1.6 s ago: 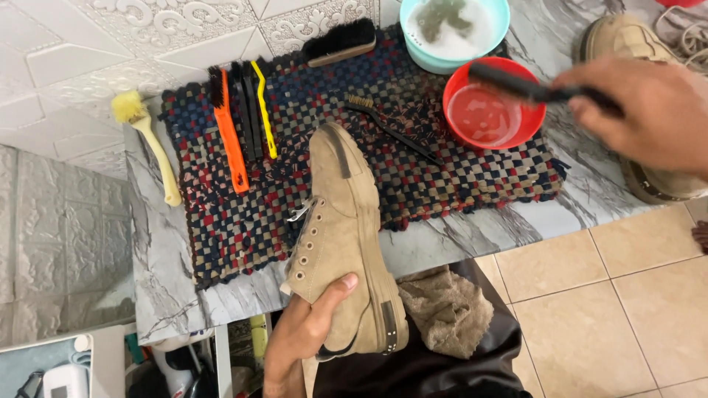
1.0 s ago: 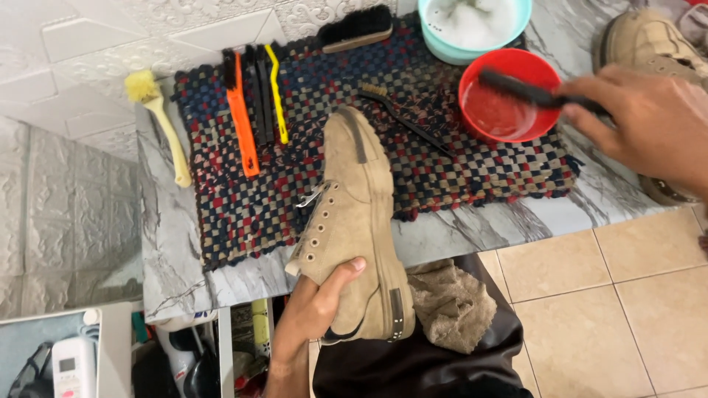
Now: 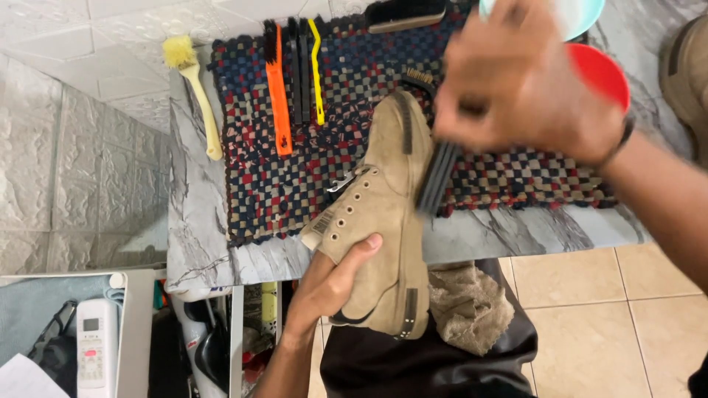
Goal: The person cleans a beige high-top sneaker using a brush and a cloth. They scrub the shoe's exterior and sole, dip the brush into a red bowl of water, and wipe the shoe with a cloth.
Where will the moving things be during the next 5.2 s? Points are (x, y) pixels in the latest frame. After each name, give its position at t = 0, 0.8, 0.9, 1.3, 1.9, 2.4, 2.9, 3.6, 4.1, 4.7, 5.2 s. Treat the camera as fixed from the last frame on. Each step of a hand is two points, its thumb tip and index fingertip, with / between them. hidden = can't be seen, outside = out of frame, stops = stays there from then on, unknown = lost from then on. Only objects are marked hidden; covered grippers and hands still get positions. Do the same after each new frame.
large black scrub brush: (447, 155) (440, 152) (429, 224) (437, 149) (450, 182) (465, 139) (468, 131) (456, 146) (452, 131) (439, 186) (446, 208)
left hand: (375, 233)/(373, 191) (383, 230)/(385, 197) (381, 235)/(381, 200) (382, 229)/(382, 196) (378, 232)/(383, 198) (379, 230)/(376, 193) (384, 231)/(377, 189) (390, 231)/(396, 212) (390, 231)/(378, 191) (388, 233)/(380, 195) (385, 231)/(382, 196)
right hand: (450, 76)/(472, 101) (426, 93)/(444, 94) (401, 166)/(433, 179) (426, 99)/(438, 97) (460, 160)/(485, 107) (484, 60)/(512, 91) (478, 52)/(512, 78) (473, 102)/(509, 109) (454, 77)/(464, 86) (454, 124)/(473, 116) (451, 135)/(469, 131)

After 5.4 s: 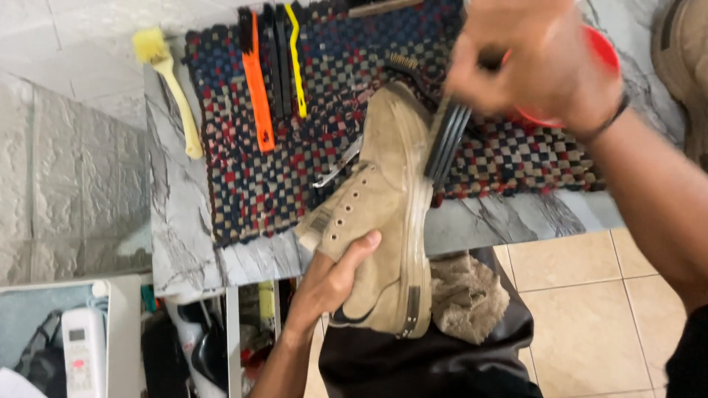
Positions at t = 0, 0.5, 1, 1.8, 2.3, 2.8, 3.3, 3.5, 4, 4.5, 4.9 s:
beige high-top sneaker: (382, 214) (383, 214) (385, 213) (390, 209) (391, 212) (392, 214) (373, 222) (371, 222) (333, 207) (352, 212) (361, 211)
large black scrub brush: (454, 124) (462, 114) (444, 173) (439, 215) (437, 245) (459, 200) (507, 263) (505, 272) (526, 232) (463, 245) (418, 212)
left hand: (373, 229)/(369, 188) (377, 231)/(377, 213) (378, 233)/(371, 189) (384, 234)/(385, 208) (391, 236)/(390, 211) (388, 237)/(391, 199) (352, 255)/(343, 226) (364, 280)/(364, 254) (347, 269)/(341, 293) (353, 259)/(339, 294) (363, 259)/(354, 295)
right hand: (446, 83)/(457, 85) (464, 113)/(488, 92) (417, 141)/(467, 144) (426, 164)/(456, 177) (420, 185)/(456, 202) (474, 139)/(491, 177) (523, 297)/(514, 263) (524, 294)/(504, 261) (544, 268)/(534, 228) (452, 197)/(481, 207) (404, 149)/(431, 165)

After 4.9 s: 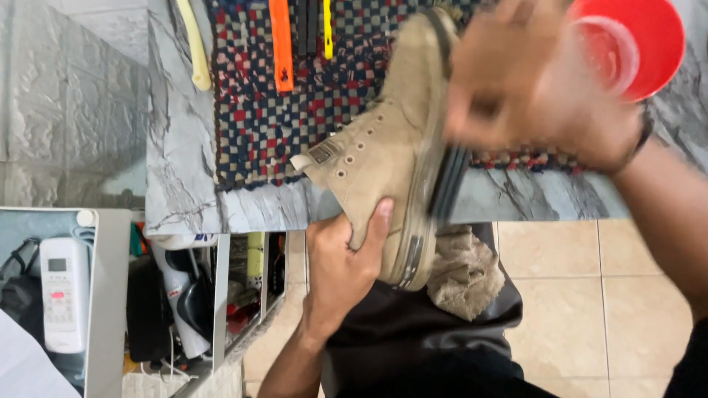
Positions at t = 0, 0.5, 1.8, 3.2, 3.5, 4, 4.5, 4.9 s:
beige high-top sneaker: (393, 155) (389, 152) (385, 155) (391, 155) (384, 161) (383, 161) (390, 190) (388, 199)
large black scrub brush: (454, 164) (455, 155) (425, 181) hidden (494, 78) stops
beige cloth rag: (465, 272) (465, 272) (465, 272) (465, 272) (465, 272) (466, 261) (596, 228) (419, 142)
left hand: (389, 207)/(372, 247) (383, 204)/(380, 224) (390, 207)/(387, 236) (381, 206)/(360, 252) (346, 209)/(349, 197) (359, 181)/(369, 170) (383, 212)/(396, 176) (378, 202)/(381, 178)
right hand: (452, 89)/(478, 111) (440, 81)/(484, 99) (431, 100)/(456, 116) unknown

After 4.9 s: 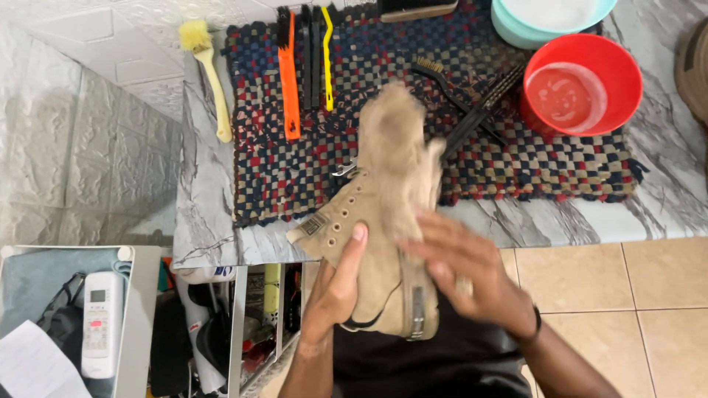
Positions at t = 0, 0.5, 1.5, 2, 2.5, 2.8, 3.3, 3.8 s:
beige high-top sneaker: (378, 227) (385, 219) (381, 225) (376, 238) (364, 246) (366, 238) (373, 238) (374, 221)
beige cloth rag: (404, 177) (605, 246) (508, 271) outside (454, 365) (449, 350) (450, 335) (450, 335)
left hand: (367, 229)/(374, 210) (369, 230)/(370, 186) (369, 238)/(366, 192) (361, 256)/(363, 214) (373, 309)/(363, 271) (379, 301)/(369, 271) (387, 293)/(376, 305) (384, 288)/(380, 293)
right hand: (432, 262)/(407, 242) (604, 270)/(641, 193) (505, 297)/(516, 280) outside (430, 363)/(425, 329) (427, 341)/(421, 327) (456, 311)/(440, 303) (489, 322)/(467, 307)

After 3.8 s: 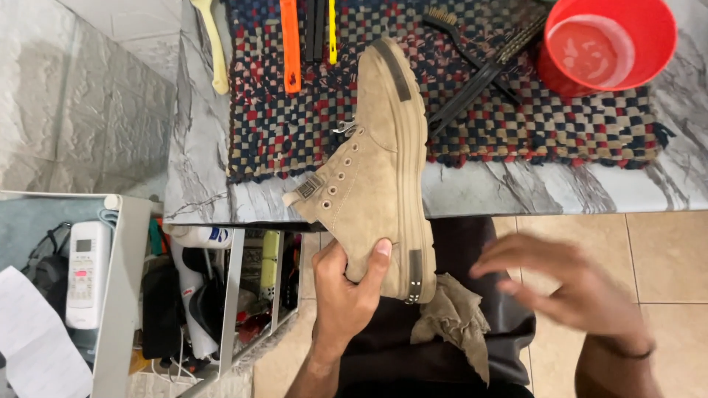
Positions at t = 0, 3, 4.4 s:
beige high-top sneaker: (378, 175) (397, 102) (417, 109)
small black brass-bristle brush: (471, 57) outside (688, 49)
left hand: (386, 244)/(381, 253) (388, 161)/(377, 185) (409, 170)/(389, 197)
right hand: (498, 286)/(474, 271) outside outside/(678, 64)

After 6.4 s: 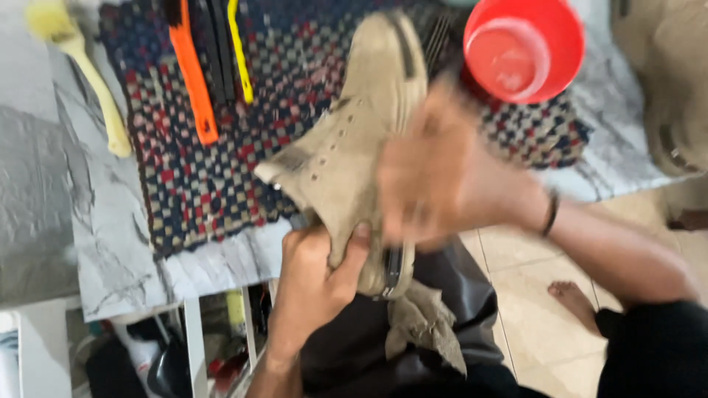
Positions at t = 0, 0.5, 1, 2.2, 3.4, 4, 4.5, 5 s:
beige high-top sneaker: (356, 155) (358, 153) (366, 148) (363, 156) (358, 166) (349, 166) (343, 173) (350, 177)
small black brass-bristle brush: (398, 238) (399, 245) (407, 248) (406, 268) (471, 182) (465, 193) (472, 241) (443, 233)
left hand: (368, 228)/(344, 259) (370, 227)/(356, 255) (376, 228)/(361, 257) (378, 224)/(367, 249) (406, 288)/(324, 241) (391, 284)/(351, 244) (372, 262)/(320, 282) (370, 233)/(364, 257)
right hand: (426, 136)/(438, 166) (403, 180)/(416, 168) (410, 164)/(430, 172) (392, 218)/(431, 208) (486, 170)/(452, 159) (481, 170)/(450, 172) (462, 206)/(484, 219) (435, 265)/(467, 140)

